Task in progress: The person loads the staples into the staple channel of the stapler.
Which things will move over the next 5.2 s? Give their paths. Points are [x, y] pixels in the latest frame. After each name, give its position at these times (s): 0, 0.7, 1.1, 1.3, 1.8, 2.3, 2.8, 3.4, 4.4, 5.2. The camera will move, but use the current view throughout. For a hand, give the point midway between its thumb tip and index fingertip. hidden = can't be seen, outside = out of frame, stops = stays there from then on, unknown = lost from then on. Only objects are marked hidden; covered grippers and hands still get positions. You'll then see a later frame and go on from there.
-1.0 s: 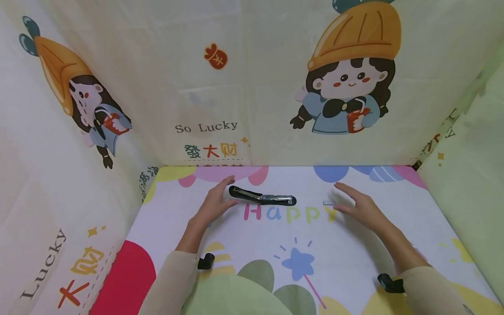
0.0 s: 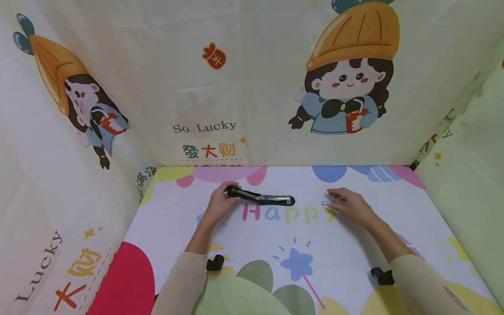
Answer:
silver strip of staples: [328, 203] [326, 202] [326, 202] [326, 203] [318, 197] [306, 193] [290, 192] [276, 194] [272, 197] [272, 198]
right hand: [330, 200] [326, 205] [326, 205] [326, 205] [318, 201] [303, 195] [287, 194] [272, 197] [269, 200] [269, 200]

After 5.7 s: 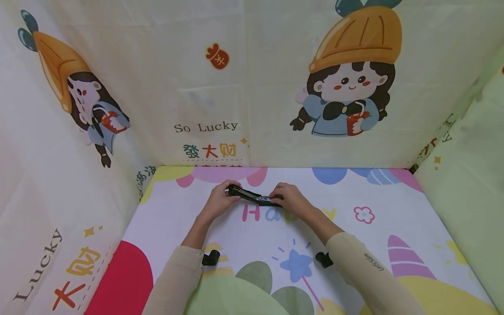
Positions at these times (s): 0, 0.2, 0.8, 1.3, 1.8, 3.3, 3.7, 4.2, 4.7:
black stapler: [260, 199] [260, 200] [260, 199] [260, 199] [261, 200] [262, 200] [262, 199] [265, 199] [271, 198]
left hand: [239, 193] [239, 193] [239, 193] [240, 193] [240, 193] [240, 193] [240, 190] [246, 187] [260, 189]
right hand: [270, 201] [269, 201] [270, 202] [270, 204] [276, 205] [291, 205] stops

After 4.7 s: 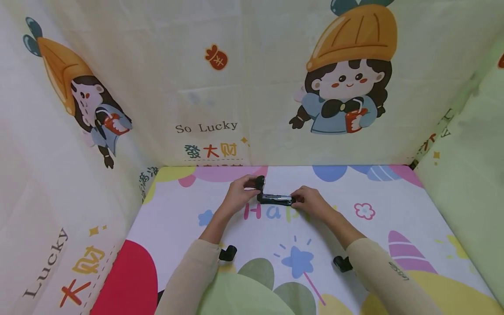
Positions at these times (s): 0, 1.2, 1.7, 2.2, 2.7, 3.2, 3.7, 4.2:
black stapler: [271, 196] [279, 195] [282, 197] stops
left hand: [260, 187] [279, 191] [282, 193] stops

